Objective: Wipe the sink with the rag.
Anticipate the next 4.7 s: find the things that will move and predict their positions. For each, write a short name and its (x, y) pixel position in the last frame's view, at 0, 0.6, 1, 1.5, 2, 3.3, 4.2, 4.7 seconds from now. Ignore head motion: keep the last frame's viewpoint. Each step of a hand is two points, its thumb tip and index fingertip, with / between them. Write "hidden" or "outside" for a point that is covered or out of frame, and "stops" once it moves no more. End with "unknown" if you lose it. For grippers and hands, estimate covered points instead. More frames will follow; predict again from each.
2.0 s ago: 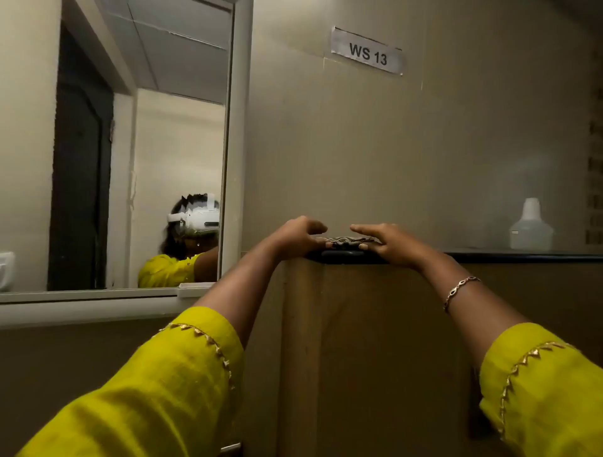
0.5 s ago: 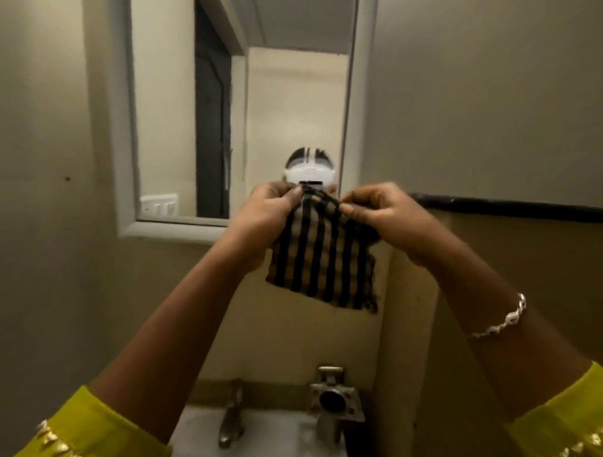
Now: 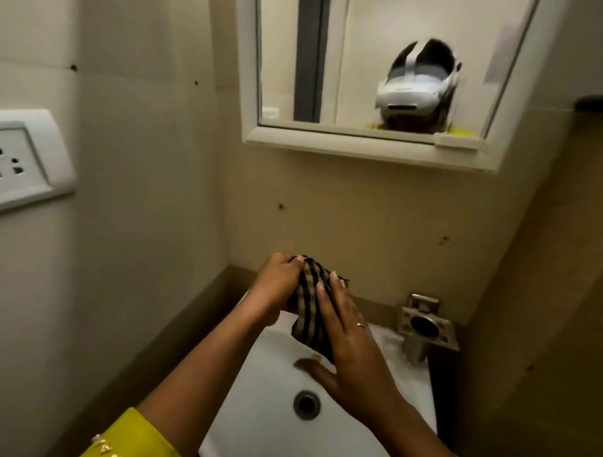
black and tan checkered rag: (315, 303) (279, 372) (283, 328) (292, 316) (297, 321) (245, 312) (284, 323) (258, 305)
left hand: (300, 252)/(316, 266) (222, 332)/(215, 328) (222, 403)/(214, 367) (213, 397)/(212, 352) (209, 394)/(213, 352) (216, 366)/(201, 344) stops
right hand: (293, 353)/(318, 277) (286, 357)/(271, 359) (284, 322)/(282, 313) (272, 320)/(288, 310) (274, 317)/(287, 326) (222, 316)/(226, 308) (261, 325)/(273, 310) (237, 310)/(242, 303)

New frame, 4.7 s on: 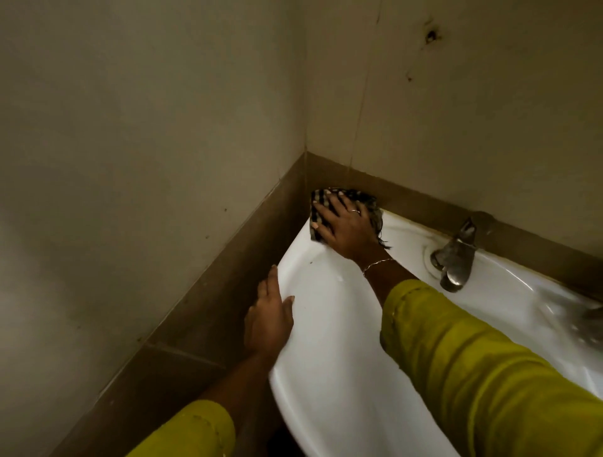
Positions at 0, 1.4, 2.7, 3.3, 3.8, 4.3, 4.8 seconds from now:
black and tan checkered rag: (345, 216) (296, 277) outside outside outside outside (577, 435)
left hand: (291, 292)/(271, 262) (245, 293)/(270, 292) (311, 385)/(266, 367) (303, 389)/(266, 382) stops
right hand: (316, 222)/(320, 208) (262, 282)/(287, 246) outside/(333, 451) outside outside outside/(530, 449) (540, 445)/(597, 409)

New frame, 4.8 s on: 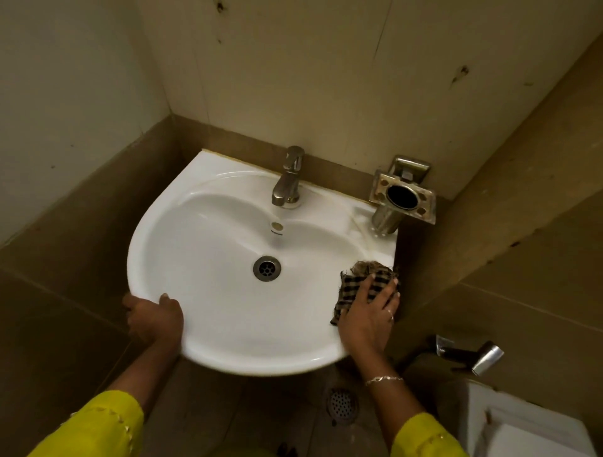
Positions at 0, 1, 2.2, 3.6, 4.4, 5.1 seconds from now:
black and tan checkered rag: (365, 292) (349, 214) (267, 209) (154, 252) (206, 335) (269, 352)
left hand: (166, 297)/(133, 301) (165, 298)/(133, 303) (196, 269)/(180, 246) (153, 257)/(125, 230) (170, 263)/(154, 248) (190, 268)/(159, 252)
right hand: (345, 305)/(375, 272) (331, 207)/(362, 201) (261, 232)/(262, 200) (150, 270)/(145, 252) (183, 322)/(184, 313) (245, 359)/(240, 335)

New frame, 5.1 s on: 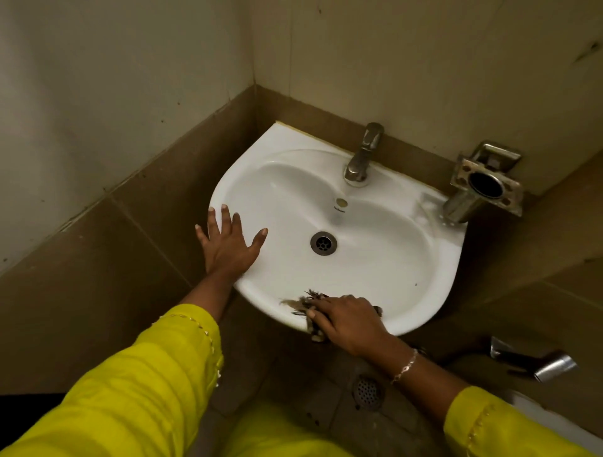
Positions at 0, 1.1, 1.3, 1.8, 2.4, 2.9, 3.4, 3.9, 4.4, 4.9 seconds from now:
black and tan checkered rag: (332, 316) (380, 216) (381, 219) (402, 271) (275, 275) (258, 204) (294, 198) (270, 235) (321, 293) (379, 236)
left hand: (262, 229)/(234, 211) (258, 236)/(232, 218) (257, 235)/(231, 217) (255, 234)/(232, 216) (248, 219)/(235, 209) (248, 215)/(233, 203) (250, 216)/(234, 205) (255, 223)/(238, 207) (266, 224)/(246, 216) (261, 229)/(242, 222)
right hand: (313, 315)/(302, 297) (392, 233)/(374, 228) (394, 232)/(375, 225) (376, 290)/(375, 267) (255, 279)/(253, 252) (243, 214)/(231, 193) (281, 209)/(280, 192) (240, 245)/(247, 221) (300, 301)/(289, 281) (390, 256)/(380, 239)

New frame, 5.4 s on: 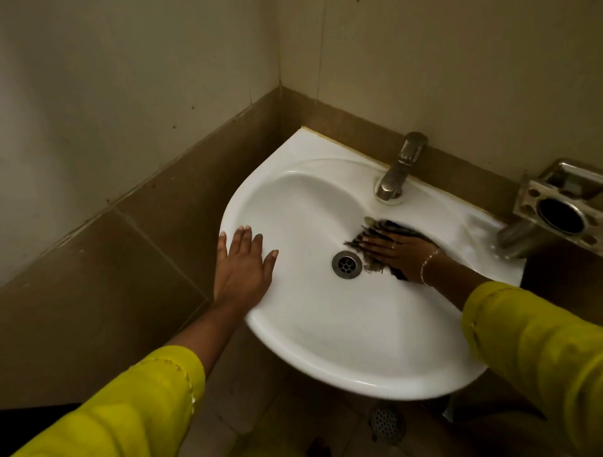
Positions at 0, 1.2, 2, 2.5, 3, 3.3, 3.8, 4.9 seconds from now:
black and tan checkered rag: (393, 248) (308, 212) (306, 288) (394, 299) (356, 231) (352, 222) (391, 277) (346, 261)
left hand: (275, 250)/(257, 233) (274, 248)/(261, 227) (277, 249)/(261, 231) (274, 250)/(259, 243) (274, 250)/(258, 241) (272, 251)/(257, 247) (273, 252)/(257, 247) (274, 251)/(258, 237)
right hand: (410, 265)/(378, 243) (288, 228)/(287, 199) (283, 306)/(284, 270) (380, 301)/(370, 275) (361, 247)/(344, 224) (352, 237)/(329, 213) (383, 306)/(378, 290) (319, 259)/(331, 255)

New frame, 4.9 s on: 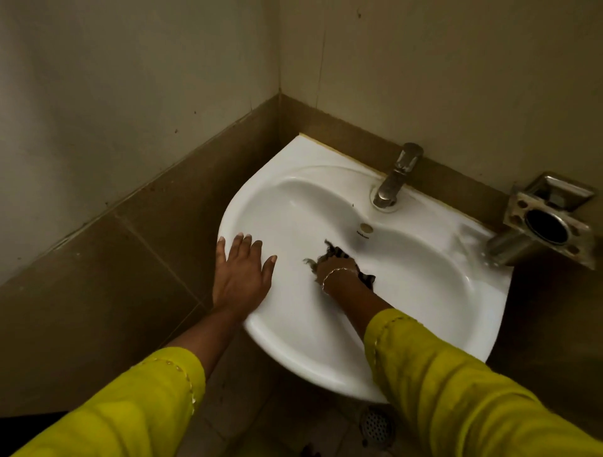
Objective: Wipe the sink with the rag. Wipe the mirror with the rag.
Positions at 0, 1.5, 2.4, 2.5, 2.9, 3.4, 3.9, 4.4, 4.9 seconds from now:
black and tan checkered rag: (341, 267) (465, 252) (456, 181) (462, 160) (547, 45) hidden hidden hidden hidden
left hand: (272, 256)/(255, 242) (496, 295)/(477, 197) (490, 153)/(519, 130) (500, 166)/(519, 142) (586, 100)/outside unknown
right hand: (315, 264)/(326, 261) (527, 273)/(447, 221) (513, 180)/(471, 150) (554, 146)/(479, 129) (590, 21)/(500, 46) unknown

